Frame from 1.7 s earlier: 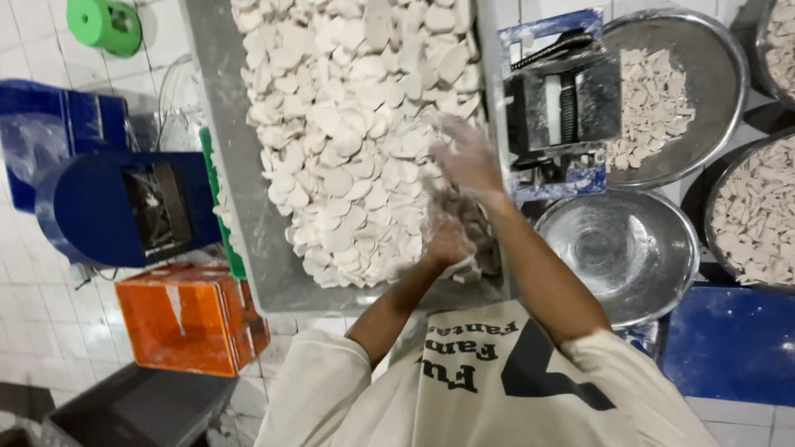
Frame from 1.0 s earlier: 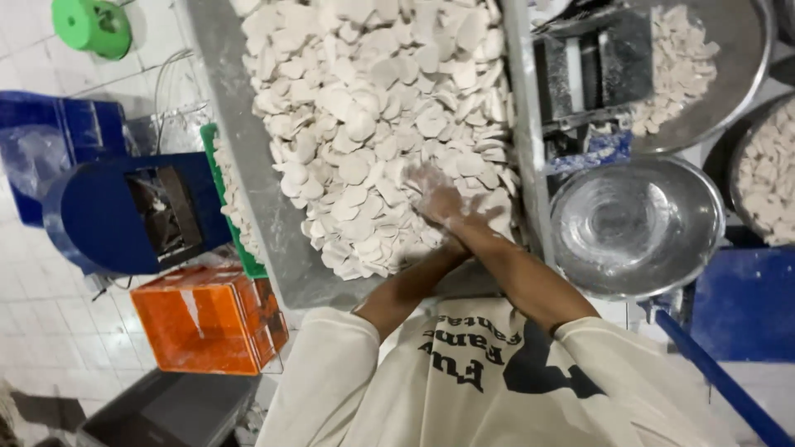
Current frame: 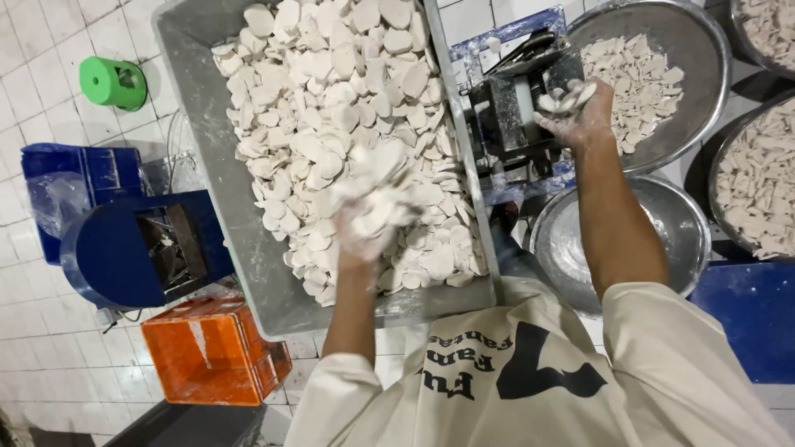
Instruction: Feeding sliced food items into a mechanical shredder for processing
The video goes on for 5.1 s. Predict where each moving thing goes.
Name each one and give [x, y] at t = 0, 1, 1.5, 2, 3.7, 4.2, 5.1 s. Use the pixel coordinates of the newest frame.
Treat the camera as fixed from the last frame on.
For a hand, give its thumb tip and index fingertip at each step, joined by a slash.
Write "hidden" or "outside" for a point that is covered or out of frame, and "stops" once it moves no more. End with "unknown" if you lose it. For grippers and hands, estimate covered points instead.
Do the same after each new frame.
handful of white slices: [379, 199] [525, 115] [527, 107] [530, 110] hidden hidden hidden
handful of white slices: hidden hidden hidden hidden hidden [408, 183] [523, 97]
left hand: [394, 225]/[373, 196] [533, 85]/[526, 90] [531, 79]/[530, 80] [527, 93]/[510, 87] [441, 245]/[439, 249] [430, 260]/[426, 246] [509, 85]/[511, 95]
right hand: [584, 81]/[573, 84] [553, 100]/[541, 98] [561, 103]/[555, 107] [562, 96]/[543, 98] [404, 212]/[409, 221] [414, 203]/[414, 174] [564, 69]/[553, 78]

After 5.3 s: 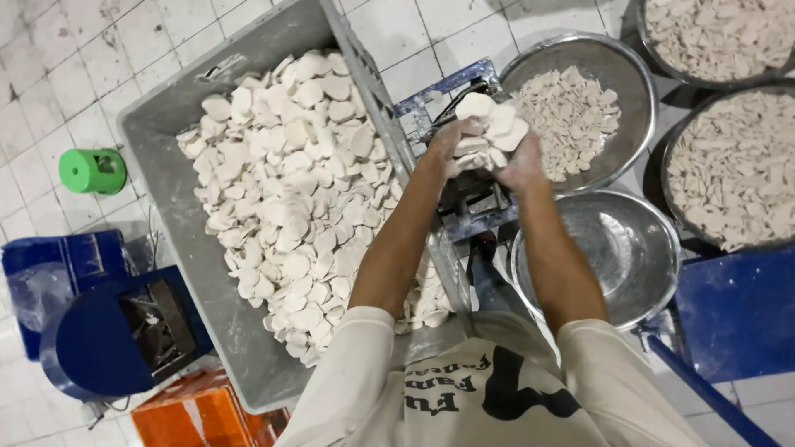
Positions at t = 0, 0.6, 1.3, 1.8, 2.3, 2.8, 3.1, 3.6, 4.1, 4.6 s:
handful of white slices: [487, 132] [470, 144] [470, 145] [477, 146] [483, 141] hidden hidden hidden hidden hidden
handful of white slices: hidden hidden hidden hidden hidden hidden hidden hidden [283, 270] [420, 168]
small handful of white slices: hidden hidden hidden hidden hidden hidden hidden [364, 258] [484, 134] [504, 146]
left hand: [480, 118]/[479, 126] [467, 132]/[457, 138] [476, 148]/[472, 138] [462, 125]/[456, 134] [464, 127]/[457, 110] [356, 239]/[319, 223] [351, 306]/[342, 260] [342, 294]/[339, 270] [282, 269]/[283, 266] [399, 146]/[418, 142]
right hand: [510, 115]/[496, 119] [503, 144]/[492, 140] [493, 137]/[486, 137] [493, 142]/[485, 143] [502, 145]/[494, 144] [370, 212]/[379, 214] [367, 299]/[367, 259] [369, 252]/[379, 253] [471, 152]/[480, 125] [503, 151]/[505, 147]

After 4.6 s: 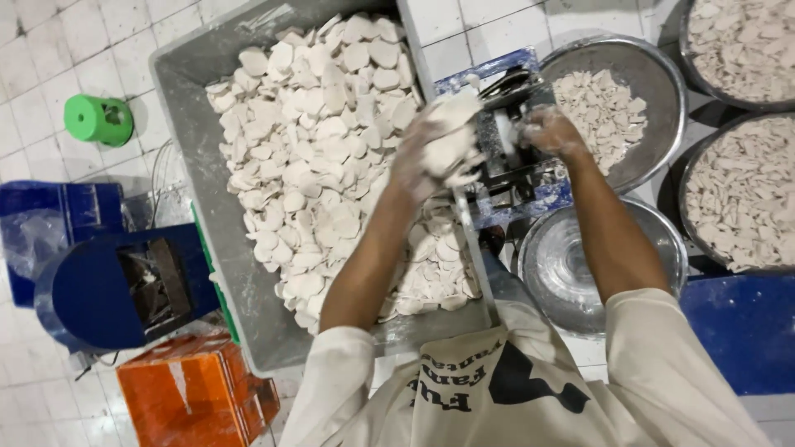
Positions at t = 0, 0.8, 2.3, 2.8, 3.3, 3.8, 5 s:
handful of white slices: [452, 137] [504, 143] hidden hidden hidden hidden hidden
small handful of white slices: hidden hidden hidden [404, 216] [508, 119] hidden hidden
handful of white slices: hidden hidden hidden hidden hidden [409, 189] [499, 134]
left hand: [434, 110]/[452, 110] [497, 120]/[482, 117] [395, 289]/[379, 254] [385, 271]/[401, 265] [376, 249]/[360, 233] [438, 212]/[423, 168] [514, 128]/[499, 107]
right hand: [526, 134]/[528, 130] [519, 133]/[509, 138] [382, 279]/[391, 246] [403, 231]/[398, 204] [510, 114]/[520, 96] [412, 182]/[403, 167] [522, 140]/[509, 132]

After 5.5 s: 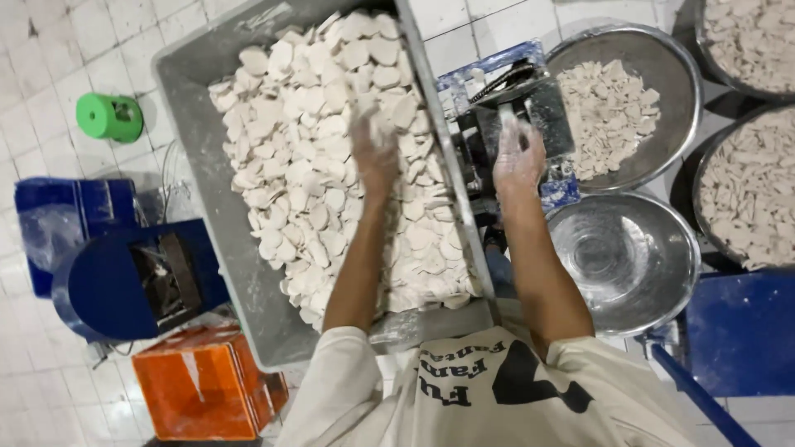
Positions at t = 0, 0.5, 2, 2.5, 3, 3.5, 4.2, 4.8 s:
handful of white slices: hidden hidden [325, 228] [496, 128] [512, 135] [514, 134] [501, 141] [514, 148]
left hand: [401, 133]/[378, 110] [414, 273]/[408, 233] [322, 233]/[330, 208] [496, 129]/[496, 108] [513, 133]/[494, 117] [521, 139]/[514, 123] [515, 138]/[512, 130] [467, 151]/[476, 126]
right hand: [508, 127]/[520, 123] [402, 101]/[376, 84] [535, 120]/[556, 109] [533, 132]/[533, 135] [538, 118]/[539, 114] [532, 123]/[520, 130] [520, 137]/[505, 135] [540, 134]/[515, 135]

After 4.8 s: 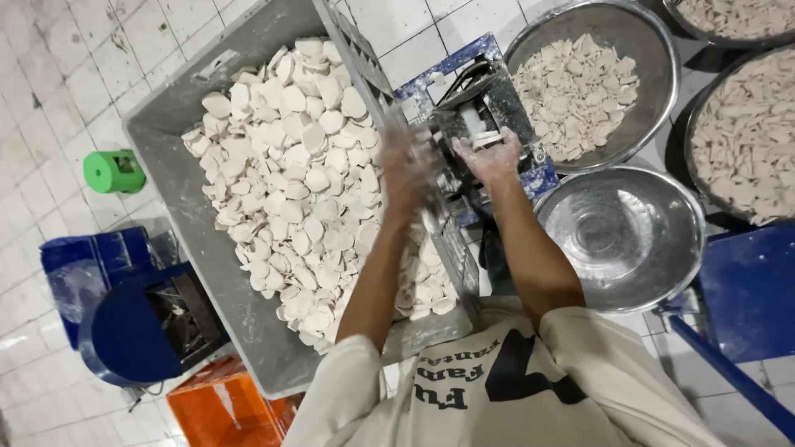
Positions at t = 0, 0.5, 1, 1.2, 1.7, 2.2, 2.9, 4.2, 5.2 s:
handful of white slices: hidden hidden hidden [418, 281] [377, 244] [474, 128] [491, 132] hidden hidden
small handful of white slices: hidden hidden hidden [362, 235] [497, 120] hidden hidden hidden hidden
handful of white slices: hidden hidden hidden hidden hidden hidden hidden [405, 253] [410, 145]
left hand: [428, 151]/[433, 126] [426, 269]/[407, 241] [444, 297]/[441, 278] [427, 297]/[418, 273] [376, 242]/[377, 223] [483, 110]/[470, 108] [436, 114]/[430, 101] [406, 263]/[405, 261] [425, 172]/[412, 164]
right hand: [507, 122]/[484, 127] [335, 188]/[352, 148] [387, 247]/[388, 237] [349, 265]/[363, 224] [495, 109]/[499, 94] [491, 100]/[487, 109] [502, 127]/[487, 130] [389, 252]/[385, 232] [417, 157]/[417, 139]

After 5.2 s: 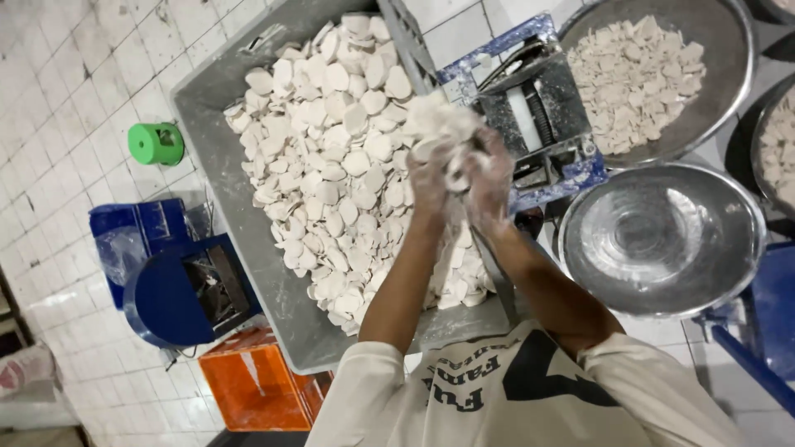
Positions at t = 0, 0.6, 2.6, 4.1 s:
handful of white slices: [447, 137] [522, 123] hidden hidden
left hand: [458, 165]/[445, 155] [529, 120]/[507, 107] [372, 187]/[353, 181] [403, 245]/[385, 231]
right hand: [457, 150]/[457, 131] [547, 105]/[532, 114] [519, 108]/[529, 97] [506, 105]/[522, 86]

